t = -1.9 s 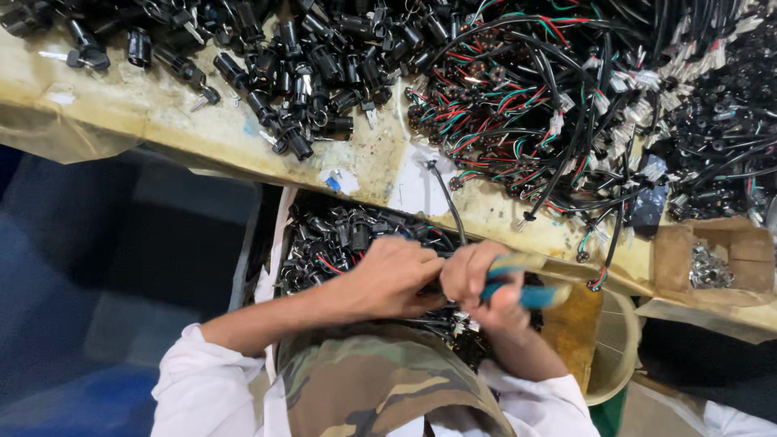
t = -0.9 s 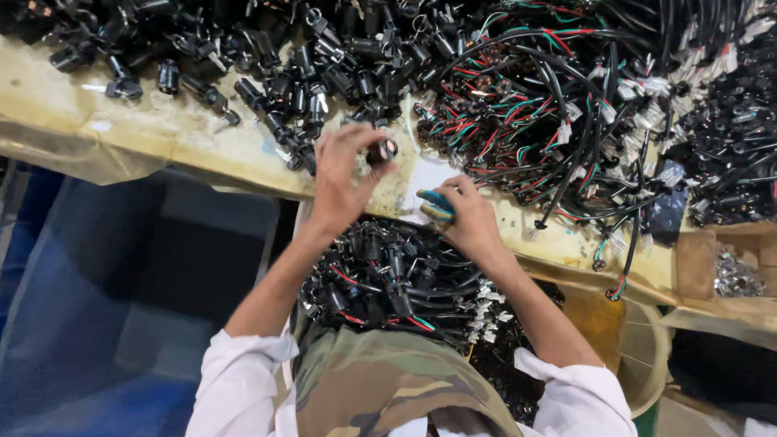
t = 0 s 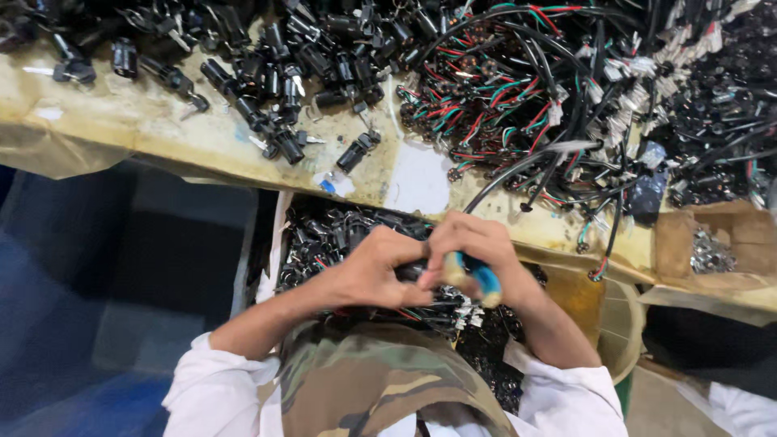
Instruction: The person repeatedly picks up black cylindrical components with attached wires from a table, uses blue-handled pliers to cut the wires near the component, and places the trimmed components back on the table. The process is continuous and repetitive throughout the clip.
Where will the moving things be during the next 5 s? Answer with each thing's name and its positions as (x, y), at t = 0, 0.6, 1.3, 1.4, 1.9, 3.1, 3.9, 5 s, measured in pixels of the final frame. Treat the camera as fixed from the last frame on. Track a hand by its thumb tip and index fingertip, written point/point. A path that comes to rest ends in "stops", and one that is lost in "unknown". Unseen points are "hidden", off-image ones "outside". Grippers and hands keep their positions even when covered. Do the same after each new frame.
blue-handled pliers: (471, 274) (540, 290) (540, 290) (529, 242) (565, 140) (451, 259) (542, 285) (402, 194)
black lock cylinder: (410, 271) (434, 304) (436, 281) (439, 266) hidden hidden hidden hidden
black cable with coloured wires: (495, 183) (471, 223) (465, 219) (455, 201) hidden hidden hidden hidden
black lock cylinder: (353, 154) (353, 154) (353, 154) (353, 154) (346, 159) (408, 276) (428, 318) hidden
black cable with coloured wires: hidden hidden hidden hidden (509, 178) (439, 189) (466, 226) hidden
left hand: (431, 290)/(432, 268) (446, 325)/(436, 299) (452, 295)/(445, 267) (442, 288)/(435, 264) (373, 213)/(369, 182) (421, 286)/(427, 267) (437, 332)/(420, 311) (345, 122)/(332, 100)
right hand: (451, 289)/(454, 267) (604, 332)/(518, 312) (560, 290)/(505, 282) (538, 237)/(504, 241) (520, 135)/(518, 136) (417, 275)/(424, 256) (587, 316)/(510, 315) (408, 200)/(407, 180)

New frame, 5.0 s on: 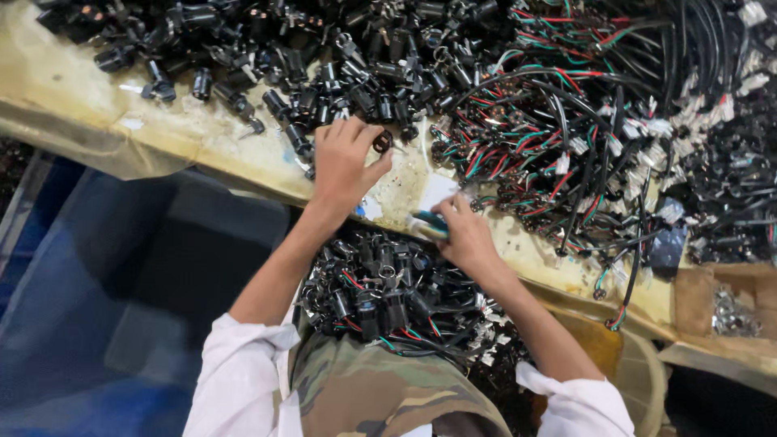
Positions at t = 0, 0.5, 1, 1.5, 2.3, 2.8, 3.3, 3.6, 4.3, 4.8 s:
blue-handled pliers: (430, 225) (435, 216) (457, 228) (492, 264) (558, 276) (522, 145) (480, 192) (616, 140) (442, 207) (464, 210)
black lock cylinder: (381, 142) (402, 225) (408, 229) (443, 281) (405, 286) (371, 290) hidden hidden hidden hidden
black cable with coloured wires: hidden (472, 187) (481, 194) (498, 217) (429, 255) (435, 287) hidden hidden hidden hidden
black lock cylinder: hidden hidden hidden hidden hidden hidden hidden hidden (416, 189) (400, 234)
left hand: (387, 153)/(378, 134) (401, 215)/(412, 219) (426, 253)/(431, 226) (451, 298)/(452, 278) (423, 277)/(416, 259) (400, 310)/(425, 293) (452, 110)/(477, 90) (435, 124)/(443, 103) (429, 204)/(418, 173) (424, 255)/(426, 235)
right hand: (434, 232)/(435, 212) (427, 229)/(438, 210) (445, 235)/(455, 222) (449, 275)/(461, 263) (532, 255)/(532, 257) (509, 149)/(538, 146) (493, 192)/(490, 170) (554, 140)/(571, 143) (452, 222)/(448, 196) (458, 209)/(463, 206)

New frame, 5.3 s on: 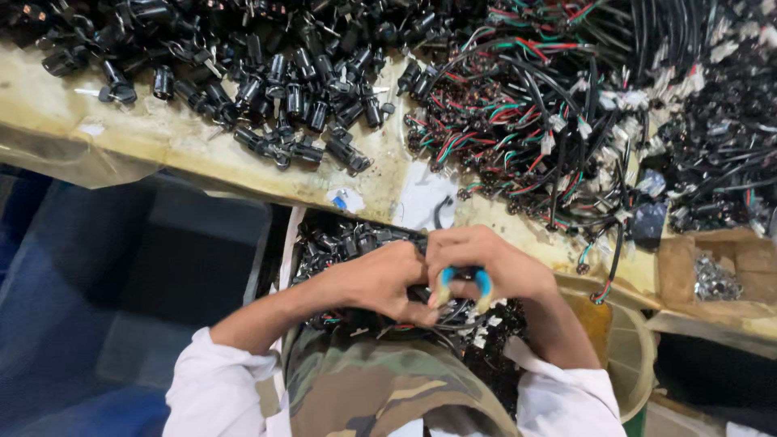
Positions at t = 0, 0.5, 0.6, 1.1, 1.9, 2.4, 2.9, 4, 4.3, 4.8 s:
blue-handled pliers: (464, 280) (560, 294) (563, 313) (569, 283) (427, 218) (419, 223) (454, 273) (492, 212) (468, 145) (466, 149)
black lock cylinder: (419, 293) (446, 319) (445, 318) (452, 325) hidden hidden hidden hidden hidden hidden
black cable with coloured wires: (438, 216) (469, 239) (471, 239) (450, 249) hidden hidden hidden hidden hidden hidden
black lock cylinder: (342, 151) (342, 151) (342, 151) (342, 151) (354, 160) (387, 203) (404, 267) (385, 267) (251, 306) (275, 296)
black cable with coloured wires: hidden hidden hidden hidden (455, 182) (454, 188) (379, 193) (419, 228) (322, 266) (338, 265)
left hand: (429, 312)/(429, 289) (455, 336)/(448, 311) (459, 340)/(453, 312) (468, 339)/(449, 315) (346, 165)/(353, 145) (400, 212)/(388, 185) (425, 293)/(428, 266) (407, 278)/(405, 255) (292, 318)/(301, 298) (308, 309)/(323, 290)
right hand: (438, 285)/(431, 273) (603, 334)/(527, 320) (587, 340)/(521, 328) (590, 301)/(536, 310) (419, 222)/(426, 213) (419, 220)/(429, 208) (443, 283)/(439, 265) (470, 210)/(463, 225) (460, 149)/(474, 131) (459, 148)/(476, 136)

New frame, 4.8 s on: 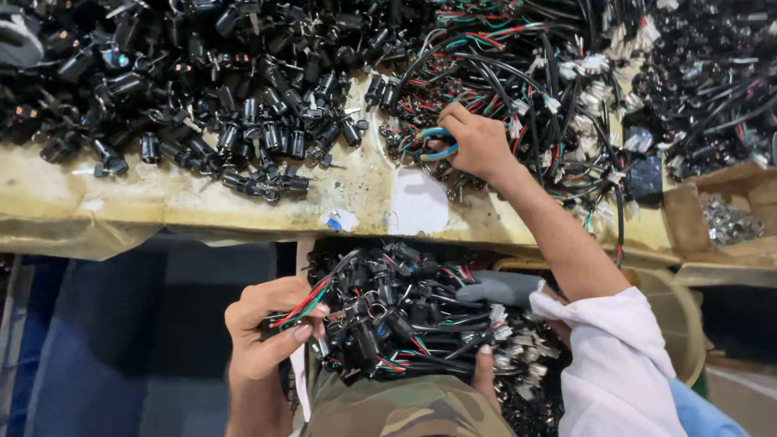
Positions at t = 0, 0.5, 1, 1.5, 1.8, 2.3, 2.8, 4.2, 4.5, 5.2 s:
blue-handled pliers: (437, 144) (436, 146) (434, 145) (434, 143) (445, 163) (454, 280) (403, 332) (382, 231) (397, 210) (397, 200)
black lock cylinder: (270, 324) (260, 320) (247, 314) (274, 308) (310, 295) (386, 289) (354, 291) (342, 305) stops
black cable with coloured wires: (325, 282) (317, 277) (292, 268) (325, 269) (361, 253) (431, 288) (393, 327) (400, 309) stops
black lock cylinder: hidden hidden hidden hidden hidden hidden hidden (328, 184) (365, 212) (345, 227)
left hand: (305, 330)/(316, 309) (298, 326)/(307, 302) (285, 317)/(290, 294) (312, 312)/(321, 289) (349, 293)/(363, 274) (343, 259)/(343, 244) (278, 205)/(270, 199) (346, 197)/(328, 181) (370, 223)/(361, 203) (352, 227)/(359, 228)
right hand: (430, 144)/(443, 129) (433, 146)/(446, 132) (435, 149)/(446, 133) (445, 152)/(446, 134) (428, 213)/(434, 175) (432, 299)/(432, 275) (406, 331)/(407, 314) (389, 227)/(385, 214) (402, 217)/(398, 198) (410, 207)/(403, 188)

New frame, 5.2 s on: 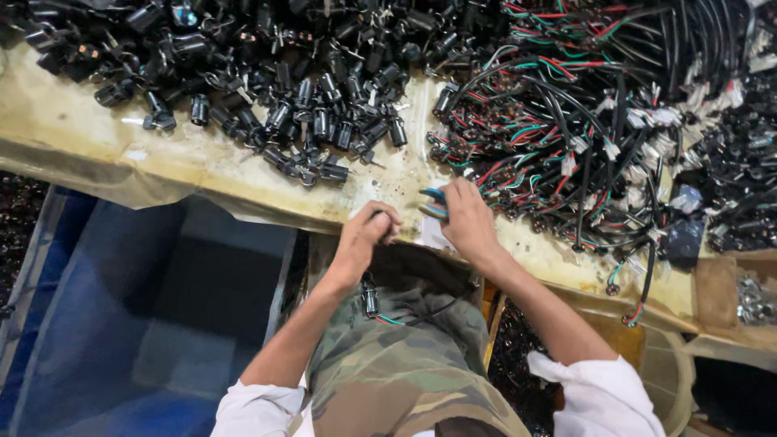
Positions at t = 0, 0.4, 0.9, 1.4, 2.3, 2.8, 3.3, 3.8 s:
blue-handled pliers: (435, 204) (535, 260) (492, 287) (545, 310) (531, 207) (433, 225) (470, 221) (477, 268)
black lock cylinder: (381, 222) (409, 258) (424, 298) (433, 308) (381, 287) (348, 274) stops
black cable with coloured wires: hidden (482, 195) (442, 268) (454, 272) (425, 285) (413, 291) hidden hidden
black lock cylinder: (334, 172) (334, 172) (334, 172) (334, 172) (334, 172) (381, 191) (417, 258) (428, 279)
black cable with coloured wires: hidden hidden hidden hidden hidden (467, 186) (475, 187) (436, 221)
left hand: (389, 224)/(394, 225) (425, 270)/(432, 256) (433, 321)/(433, 307) (447, 320)/(445, 304) (356, 292)/(371, 277) (377, 201)/(384, 178) (434, 274)/(440, 258) (445, 297)/(445, 280)
right hand: (445, 213)/(444, 193) (448, 249)/(457, 239) (447, 311)/(451, 293) (519, 299)/(500, 301) (498, 205)/(499, 196) (438, 229)/(436, 210) (450, 229)/(462, 224) (444, 275)/(466, 262)

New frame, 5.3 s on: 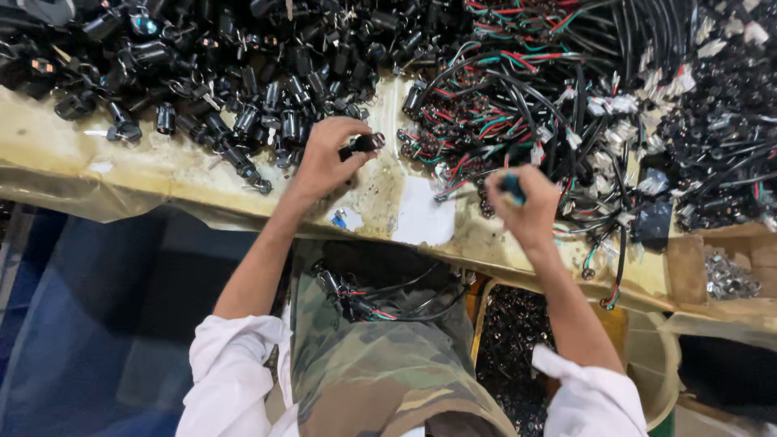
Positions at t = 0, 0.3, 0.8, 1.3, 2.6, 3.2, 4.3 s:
blue-handled pliers: (511, 186) (491, 212) (443, 219) (440, 226) (414, 232) (434, 250) (438, 230)
black lock cylinder: (365, 143) (360, 180) (393, 231) hidden hidden hidden hidden
black lock cylinder: hidden hidden hidden hidden (385, 240) (400, 263) hidden
black cable with coloured wires: (488, 182) (478, 176) (482, 183) (477, 183) (463, 189) (455, 199) (406, 286)
left hand: (371, 157)/(368, 133) (377, 187)/(358, 166) (390, 235)/(396, 238) (217, 107)/(201, 116) (401, 255)/(405, 240) (420, 274)/(421, 263) (364, 308)/(367, 296)
right hand: (501, 170)/(511, 171) (467, 190)/(471, 194) (437, 227)/(442, 210) (448, 235)/(447, 212) (416, 234)/(419, 216) (411, 250)/(424, 242) (419, 233)/(423, 221)

